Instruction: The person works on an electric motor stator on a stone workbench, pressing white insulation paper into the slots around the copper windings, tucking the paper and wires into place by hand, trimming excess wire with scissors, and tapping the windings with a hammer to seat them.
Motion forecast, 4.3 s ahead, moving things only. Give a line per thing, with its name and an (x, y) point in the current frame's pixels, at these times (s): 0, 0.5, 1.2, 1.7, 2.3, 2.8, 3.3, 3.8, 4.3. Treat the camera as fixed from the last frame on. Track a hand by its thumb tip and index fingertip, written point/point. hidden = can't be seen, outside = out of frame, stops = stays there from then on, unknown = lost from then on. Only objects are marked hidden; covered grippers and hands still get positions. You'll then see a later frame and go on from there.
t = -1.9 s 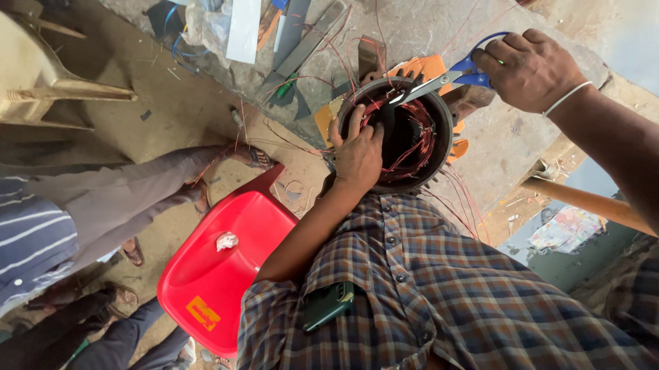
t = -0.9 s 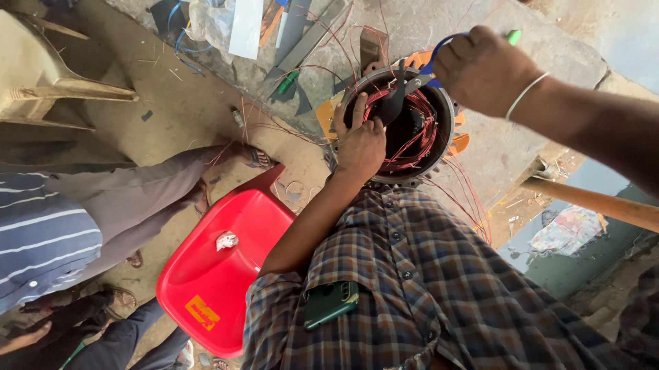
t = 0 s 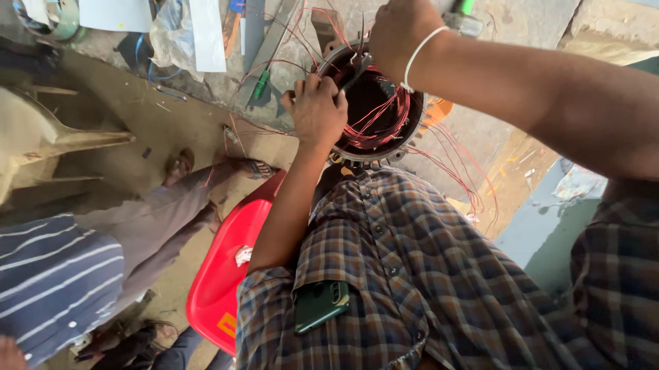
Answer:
blue-handled scissors: (364, 60) (356, 57) (358, 55) (360, 44) (512, 46) (456, 51) (450, 61) (453, 66) (457, 88)
left hand: (342, 92)/(332, 96) (348, 97)/(338, 103) (353, 102)/(343, 101) (356, 115)/(352, 118) (277, 180)/(274, 166) (411, 142)/(402, 127) (395, 139)/(393, 130) (390, 132)/(392, 132) (390, 120)/(393, 124)
right hand: (398, 60)/(402, 51) (382, 77)/(381, 58) (381, 77)/(374, 55) (386, 80)/(382, 61) (561, 43)/(534, 9) (505, 27)/(460, 16) (490, 31)/(461, 28) (495, 41)/(468, 35) (501, 76)/(485, 61)

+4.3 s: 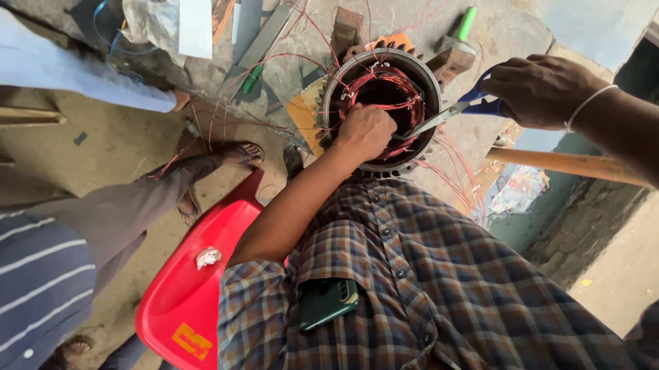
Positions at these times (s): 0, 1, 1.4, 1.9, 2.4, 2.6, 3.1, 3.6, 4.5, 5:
blue-handled scissors: (454, 109) (415, 150) (397, 154) (457, 211) (409, 237) (368, 262) (365, 160) (281, 42) (294, 63) (294, 63)
green-handled hammer: (460, 41) (460, 41) (460, 41) (460, 41) (460, 41) (460, 41) (460, 41) (460, 41) (465, 62) (551, 138)
left hand: (384, 131)/(385, 136) (396, 135)/(394, 139) (396, 128)/(393, 131) (394, 190)/(404, 191) (520, 109)/(531, 95) (453, 154)/(489, 142) (379, 168)/(401, 166) (291, 41)/(282, 9) (252, 112)/(256, 103) (397, 93)/(428, 70)
right hand: (495, 104)/(482, 89) (435, 163)/(441, 171) (415, 165)/(422, 175) (437, 225)/(447, 217) (387, 246)/(398, 245) (348, 264)/(358, 263) (339, 199)/(365, 184) (480, 191)/(484, 185) (458, 70)/(474, 63) (529, 153)/(516, 156)

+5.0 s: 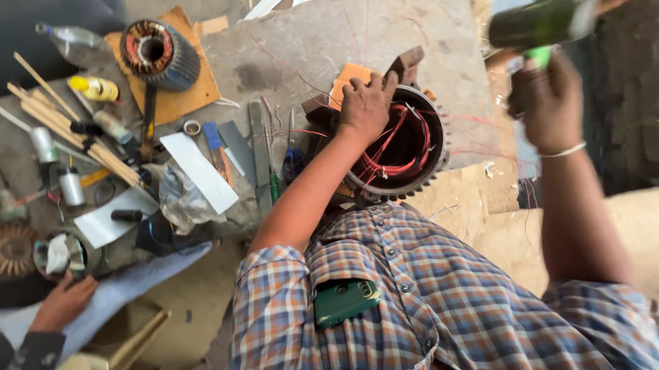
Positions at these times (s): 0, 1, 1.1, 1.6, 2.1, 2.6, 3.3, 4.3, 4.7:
green-handled hammer: (539, 43) (436, 66) (442, 72) (474, 98) (482, 137) (477, 151) (571, 199) (485, 141) (456, 120)
left hand: (381, 103)/(390, 69) (382, 112)/(373, 74) (384, 109)/(374, 72) (386, 112)/(376, 68) (397, 103)/(414, 108) (414, 111)/(436, 106) (458, 149)/(462, 112) (380, 183)/(397, 184) (383, 183)/(398, 184)
right hand: (530, 63)/(520, 72) (430, 89)/(440, 89) (435, 85)/(444, 77) (466, 110)/(473, 98) (466, 141)/(470, 134) (483, 159)/(472, 156) (561, 205)/(545, 196) (466, 153)/(475, 146) (452, 134)/(463, 130)

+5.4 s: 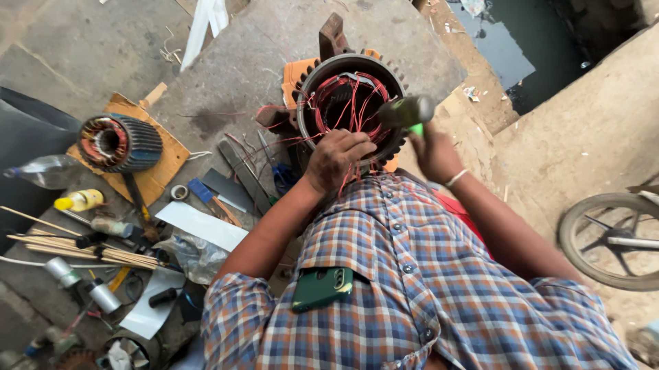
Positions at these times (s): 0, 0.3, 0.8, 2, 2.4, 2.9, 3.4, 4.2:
green-handled hammer: (411, 120) (482, 118) (422, 163) (354, 142) (366, 128) (408, 173) (414, 124) (372, 103)
left hand: (362, 154)/(372, 146) (448, 29)/outside (331, 176)/(328, 140) (352, 83)/(348, 77) (351, 84)/(348, 81) (352, 86)/(347, 85) (338, 178)/(333, 169) (351, 180)/(346, 171)
right hand: (419, 134)/(423, 125) (478, 130)/(473, 133) (422, 175)/(427, 165) (366, 158)/(380, 146) (371, 150)/(382, 131) (397, 167)/(382, 159) (411, 142)/(425, 141) (375, 118)/(376, 137)

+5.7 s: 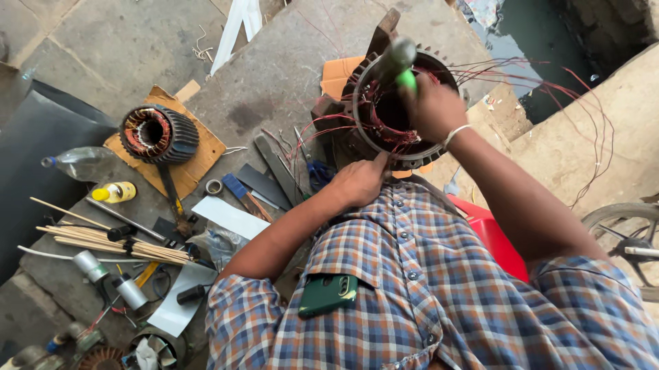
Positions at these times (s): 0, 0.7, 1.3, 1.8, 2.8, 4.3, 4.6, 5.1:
green-handled hammer: (401, 70) (397, 84) (461, 54) (448, 70) (430, 121) (456, 118) (502, 170) (473, 97)
left hand: (386, 173)/(382, 161) (385, 171)/(380, 160) (382, 168)/(375, 160) (375, 167)/(369, 160) (351, 145)/(353, 149) (335, 121)/(331, 121) (343, 153)/(337, 133) (455, 154)/(428, 109)
right hand: (404, 94)/(422, 89) (405, 105)/(421, 91) (450, 74)/(464, 53) (443, 90)/(459, 78) (436, 132)/(443, 155) (462, 139)/(473, 140) (503, 185)/(507, 187) (475, 110)/(484, 105)

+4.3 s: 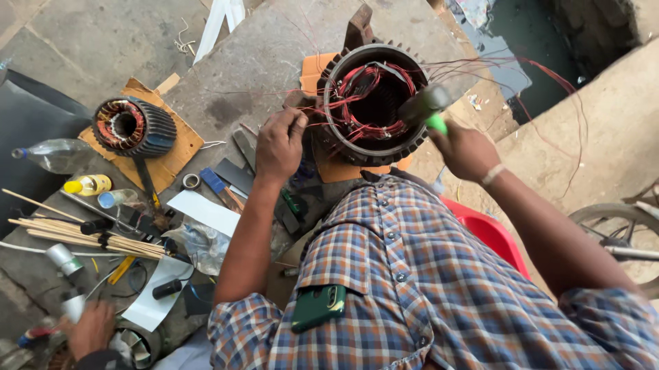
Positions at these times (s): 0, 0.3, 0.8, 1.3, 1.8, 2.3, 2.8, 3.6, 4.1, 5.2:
green-handled hammer: (430, 114) (477, 166) (452, 94) (413, 53) hidden hidden hidden hidden (416, 52) (428, 52)
large motor stator with copper windings: (375, 104) (375, 104) (373, 99) (374, 97) (381, 95) (388, 92) (389, 92) (384, 94) (368, 101) (368, 96)
left hand: (304, 115)/(301, 115) (312, 147)/(306, 127) (428, 150)/(402, 104) (425, 140)/(402, 111) (426, 126)/(413, 113) (429, 126)/(414, 111) (429, 127)/(414, 111) (437, 132)/(411, 109) (389, 99)/(390, 102) (425, 122)/(398, 107)
right hand: (434, 135)/(446, 136) (477, 181)/(482, 183) (453, 107)/(463, 102) (404, 72)/(415, 58) (466, 86)/(427, 39) (443, 90)/(428, 33) (419, 79)/(400, 15) (417, 82)/(389, 16) (464, 77)/(462, 54) (422, 69)/(426, 62)

